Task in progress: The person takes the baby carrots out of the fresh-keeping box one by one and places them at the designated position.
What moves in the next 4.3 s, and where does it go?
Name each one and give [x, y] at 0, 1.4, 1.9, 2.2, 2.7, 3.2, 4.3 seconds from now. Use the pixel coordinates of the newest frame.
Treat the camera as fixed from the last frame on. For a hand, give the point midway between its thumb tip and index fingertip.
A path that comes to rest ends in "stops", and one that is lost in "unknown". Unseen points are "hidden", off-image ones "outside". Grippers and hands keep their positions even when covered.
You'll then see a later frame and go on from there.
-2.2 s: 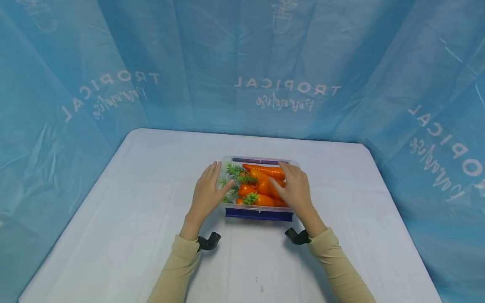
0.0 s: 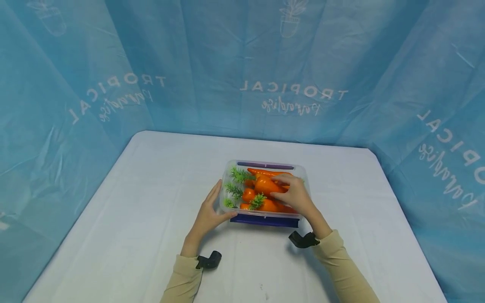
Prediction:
orange carrot with green top: [273, 188] [319, 177] [322, 182] [320, 186] [317, 192] [316, 197] [319, 199]
right hand: [265, 186] [311, 171] [315, 175] [313, 179] [309, 185] [307, 187] [311, 179]

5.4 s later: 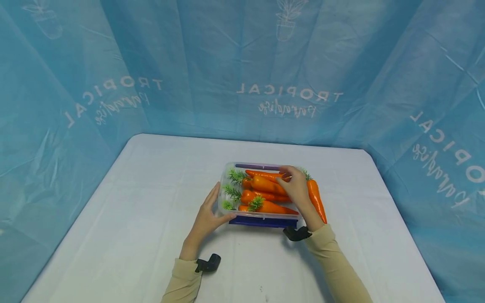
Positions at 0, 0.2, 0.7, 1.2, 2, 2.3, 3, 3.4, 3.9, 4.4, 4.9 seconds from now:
orange carrot with green top: [270, 185] [270, 185] [270, 185] [269, 186] [268, 185] [270, 183] [283, 174] [298, 172] [319, 172] [324, 180] [326, 186]
right hand: [271, 173] [268, 173] [264, 178] [261, 183] [261, 183] [263, 180] [278, 173] [293, 170] [313, 170] [318, 177] [320, 184]

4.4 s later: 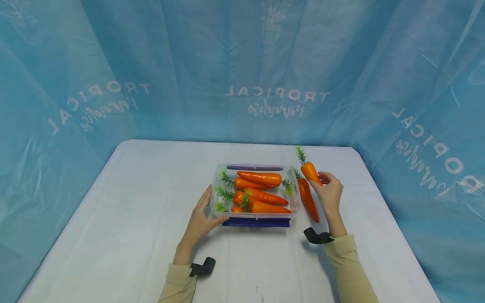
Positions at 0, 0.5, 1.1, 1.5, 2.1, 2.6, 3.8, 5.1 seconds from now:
orange carrot with green top: [314, 178] [316, 184] [313, 189] [310, 190] [310, 192] stops
right hand: [308, 175] [310, 182] [307, 187] [304, 188] [305, 186] [300, 176] [261, 170] [261, 177]

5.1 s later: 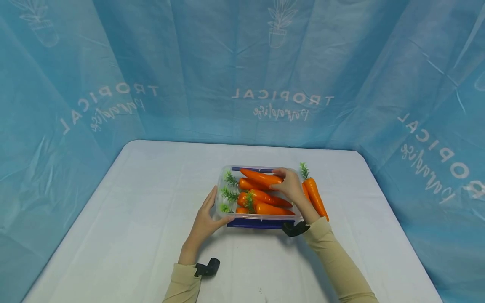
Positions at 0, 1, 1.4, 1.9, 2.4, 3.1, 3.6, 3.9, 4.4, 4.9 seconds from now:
orange carrot with green top: [265, 179] [283, 170] [302, 165] [314, 171] [325, 181] [326, 188] [326, 194] stops
right hand: [265, 178] [283, 171] [301, 168] [314, 175] [323, 184] [324, 191] [322, 196] [322, 196] [321, 186] [300, 178]

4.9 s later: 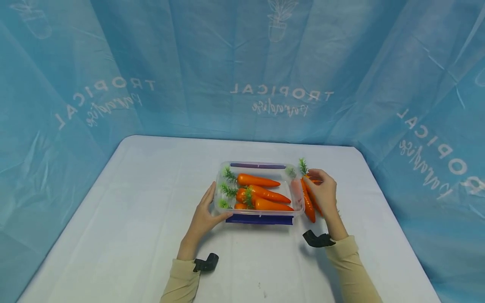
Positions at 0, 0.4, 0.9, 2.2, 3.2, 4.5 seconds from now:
orange carrot with green top: [271, 205] [271, 205] [271, 205] [269, 205] [266, 189] [321, 174]
right hand: [299, 174] [279, 175] [264, 186] [257, 199] [253, 183] [311, 166]

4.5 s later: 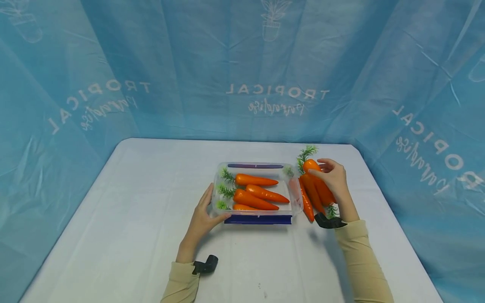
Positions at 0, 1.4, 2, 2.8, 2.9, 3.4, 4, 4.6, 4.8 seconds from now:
orange carrot with green top: [318, 173] [332, 187] [333, 190] stops
right hand: [308, 165] [323, 176] [325, 178] [298, 170] [293, 169] [276, 170] [253, 180] [244, 193] [244, 195]

